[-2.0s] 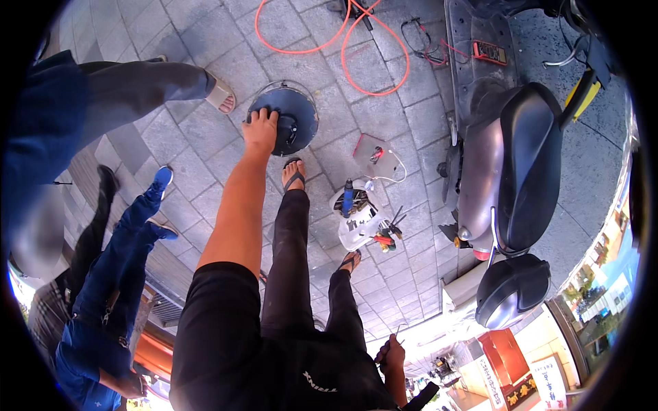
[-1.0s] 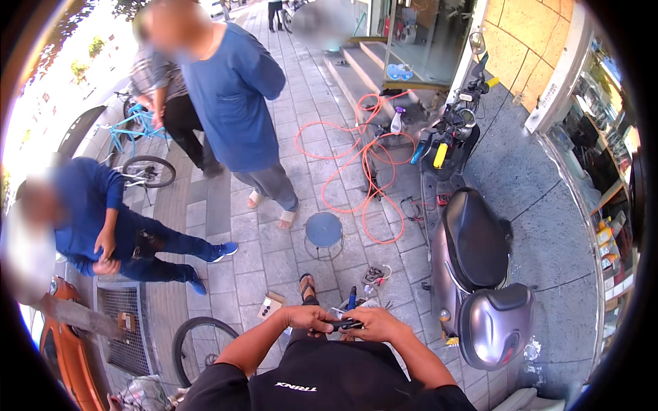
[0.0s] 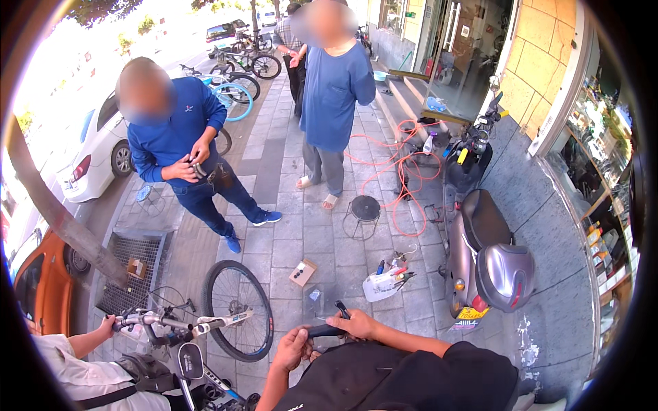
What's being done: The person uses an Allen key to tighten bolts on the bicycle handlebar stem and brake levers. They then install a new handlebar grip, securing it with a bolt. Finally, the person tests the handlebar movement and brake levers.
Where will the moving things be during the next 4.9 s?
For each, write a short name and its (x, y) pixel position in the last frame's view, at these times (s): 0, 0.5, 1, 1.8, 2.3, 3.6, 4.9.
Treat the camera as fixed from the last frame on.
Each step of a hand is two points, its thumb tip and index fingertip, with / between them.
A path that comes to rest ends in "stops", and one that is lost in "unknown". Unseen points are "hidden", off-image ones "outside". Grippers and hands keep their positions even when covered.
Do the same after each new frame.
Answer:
black handlebar grip with bar end: (325, 330) (318, 319) (314, 307) (273, 334) (272, 331) (270, 331) (238, 338)
small black grip lock ring: hidden hidden (287, 335) (250, 348) (238, 337) (241, 348) (218, 342)
left hand: (302, 329)/(311, 328) (296, 324)/(302, 320) (285, 338)/(288, 327) (248, 348)/(250, 339) (239, 337)/(239, 337) (250, 353)/(236, 338) (229, 350)/(210, 330)
right hand: (329, 324)/(334, 328) (324, 314)/(325, 314) (321, 295)/(318, 300) (275, 325)/(277, 326) (275, 322)/(278, 323) (273, 320)/(276, 322) (245, 324)/(245, 328)

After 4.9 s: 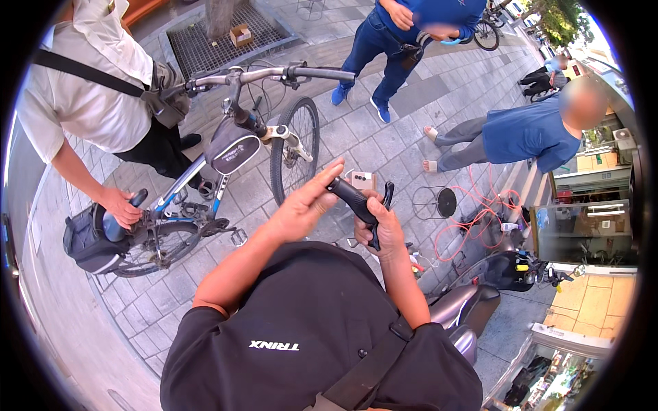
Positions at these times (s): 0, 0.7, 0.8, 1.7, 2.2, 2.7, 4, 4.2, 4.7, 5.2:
black handlebar grip with bar end: (355, 200) (381, 92) (378, 90) (374, 82) (366, 83) (358, 86) (324, 88) (324, 86) (328, 90) (333, 86)
small black grip lock ring: (333, 184) (355, 81) (352, 81) (350, 77) (343, 77) (335, 80) (304, 83) stops
long silver Allen key: hidden (381, 78) (379, 76) hidden hidden (357, 85) (334, 79) (330, 78) (369, 69) (367, 89)
black, white and blue mountain bike: (232, 149) (245, 137) (245, 137) (228, 128) (227, 129) (227, 129) (222, 127) (221, 129) (225, 123) (246, 140)
left hand: (333, 200)/(340, 167) (268, 55)/(264, 63) (268, 54)/(263, 65) (281, 66)/(276, 78) (280, 67)/(276, 81) (281, 68)/(275, 82) (284, 73)/(278, 85) (283, 72)/(278, 84) (285, 74)/(279, 86) (278, 71)/(276, 80)
right hand: (377, 199)/(362, 197) (393, 96)/(390, 98) (390, 94)/(388, 96) (388, 98)/(392, 91) (380, 94)/(382, 92) (371, 96)/(375, 98) (336, 102)/(341, 95) (334, 100)/(339, 93) (352, 103)/(361, 88) (385, 98)/(364, 104)

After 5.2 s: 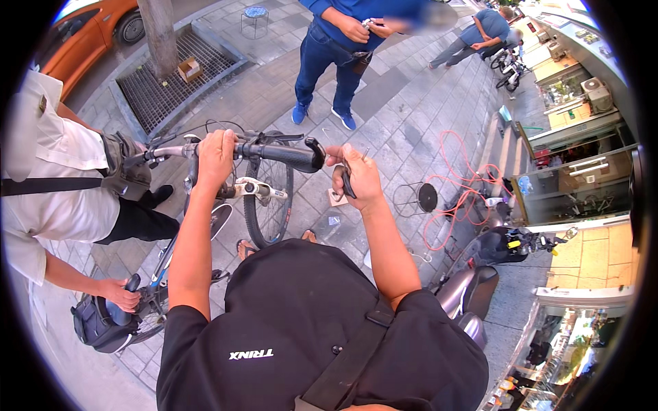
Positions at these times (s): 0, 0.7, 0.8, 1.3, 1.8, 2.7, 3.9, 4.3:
black handlebar grip with bar end: (293, 157) (293, 157) (293, 157) (293, 157) (293, 157) (289, 157) (281, 177) (280, 181)
long silver Allen key: (329, 142) (330, 171) (332, 172) (307, 199) (289, 211) (257, 167) (272, 206) (285, 215)
black, white and blue mountain bike: (219, 211) (235, 215) (235, 215) (235, 215) (235, 215) (234, 195) (230, 183) (233, 187)
left hand: (232, 134)/(232, 141) (353, 220)/(333, 194) (358, 228)/(336, 204) (313, 193)/(334, 192) (299, 200)/(312, 201) (294, 175)/(275, 159) (307, 197)/(289, 192) (312, 202)/(291, 197)
right hand: (350, 145)/(329, 153) (337, 207)/(327, 194) (339, 206)/(329, 194) (334, 206)/(328, 199) (331, 194)/(324, 184) (333, 183)/(325, 177) (330, 153)/(321, 162) (325, 166)/(321, 172)

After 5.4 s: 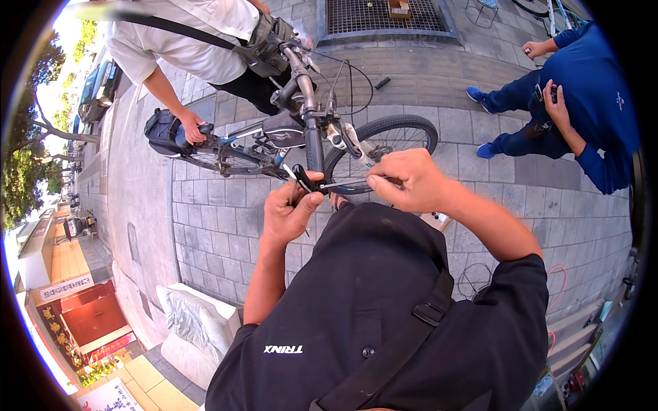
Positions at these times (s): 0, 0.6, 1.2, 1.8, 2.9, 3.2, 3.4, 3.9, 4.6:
black handlebar grip with bar end: (314, 158) (315, 155) (320, 151) (324, 154) (341, 132) stops
small black grip lock ring: (313, 130) (313, 130) (313, 130) (313, 130) (335, 115) stops
long silver Allen key: (291, 175) (291, 171) (302, 164) (263, 188) (264, 61) (288, 57) (313, 53) (315, 57) (316, 57)
thin silver Allen key: (345, 185) (348, 181) (355, 179) (380, 152) hidden hidden (307, 59) stops
black, white and blue mountain bike: (283, 133) (282, 131) (282, 132) (280, 135) (266, 129) (276, 127) stops
left hand: (321, 195)/(317, 176) (322, 194)/(320, 175) (329, 190)/(329, 171) (277, 185)/(303, 169) (274, 62)/(274, 80) (294, 61)/(299, 75) (309, 63)/(306, 76) (309, 67)/(303, 80) (310, 69)/(303, 79)
right hand: (376, 186)/(377, 178) (380, 186)/(369, 179) (382, 181)/(377, 192) (405, 164)/(397, 152) (357, 142)/(377, 133) (354, 150)/(377, 137) (350, 148)/(371, 138) (350, 154)/(363, 136) (357, 139)/(366, 138)

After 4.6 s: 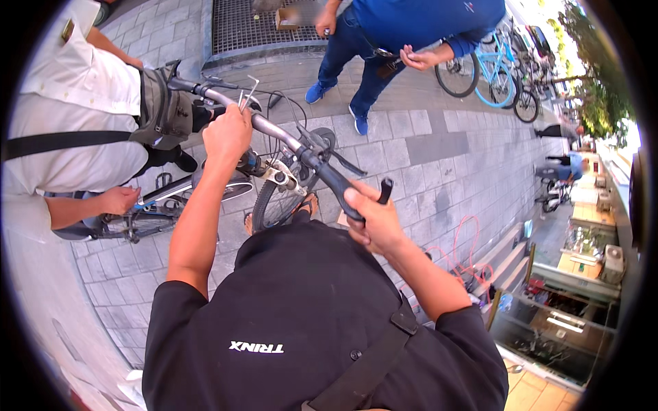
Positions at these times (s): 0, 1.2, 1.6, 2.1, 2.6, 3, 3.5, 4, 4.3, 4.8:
black handlebar grip with bar end: (339, 186) (346, 187) (346, 187) (346, 187) (346, 187) (352, 176) (364, 173) (362, 173) (358, 170) (338, 175)
long silver Allen key: (251, 91) (229, 81) (223, 85) (229, 84) (239, 89) (256, 94) (263, 95) (263, 93) (262, 90) (174, 122)
black, white and blue mountain bike: (234, 183) (215, 178) (215, 183) (217, 181) (224, 185) (233, 186) (241, 177) (207, 171) (206, 171) (221, 192)
left hand: (246, 107)/(233, 118) (232, 93)/(215, 101) (228, 98)/(213, 106) (233, 97)/(219, 103) (237, 103)/(225, 111) (248, 106)/(236, 116) (253, 108)/(243, 118) (253, 106)/(243, 115) (253, 106)/(242, 114) (186, 122)/(194, 140)
right hand: (349, 190)/(340, 182) (385, 156)/(376, 136) (510, 240)/(508, 208) (407, 162)/(379, 156) (418, 188)/(410, 179) (333, 189)/(346, 168) (346, 178)/(354, 168) (346, 170)/(351, 162) (344, 172)/(350, 162) (323, 171)/(331, 158)

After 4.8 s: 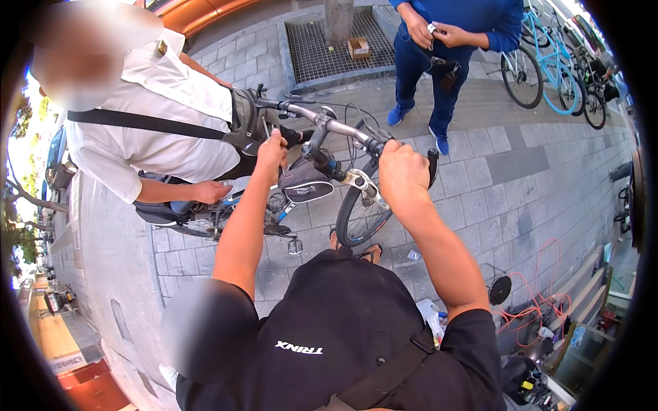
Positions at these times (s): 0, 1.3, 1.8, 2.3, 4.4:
black handlebar grip with bar end: (403, 161) (420, 188) stops
long silver Allen key: (266, 128) (397, 259) (439, 303) (490, 291) hidden
black, white and blue mountain bike: (305, 185) (314, 200) stops
left hand: (277, 128)/(284, 144) (401, 253)/(392, 266) (440, 307)/(434, 318) (485, 298)/(479, 295) (327, 286)/(321, 285)
right hand: (393, 164)/(399, 152) (388, 285)/(385, 277) (425, 338)/(419, 331) (399, 366)/(395, 361) (444, 327)/(447, 320)

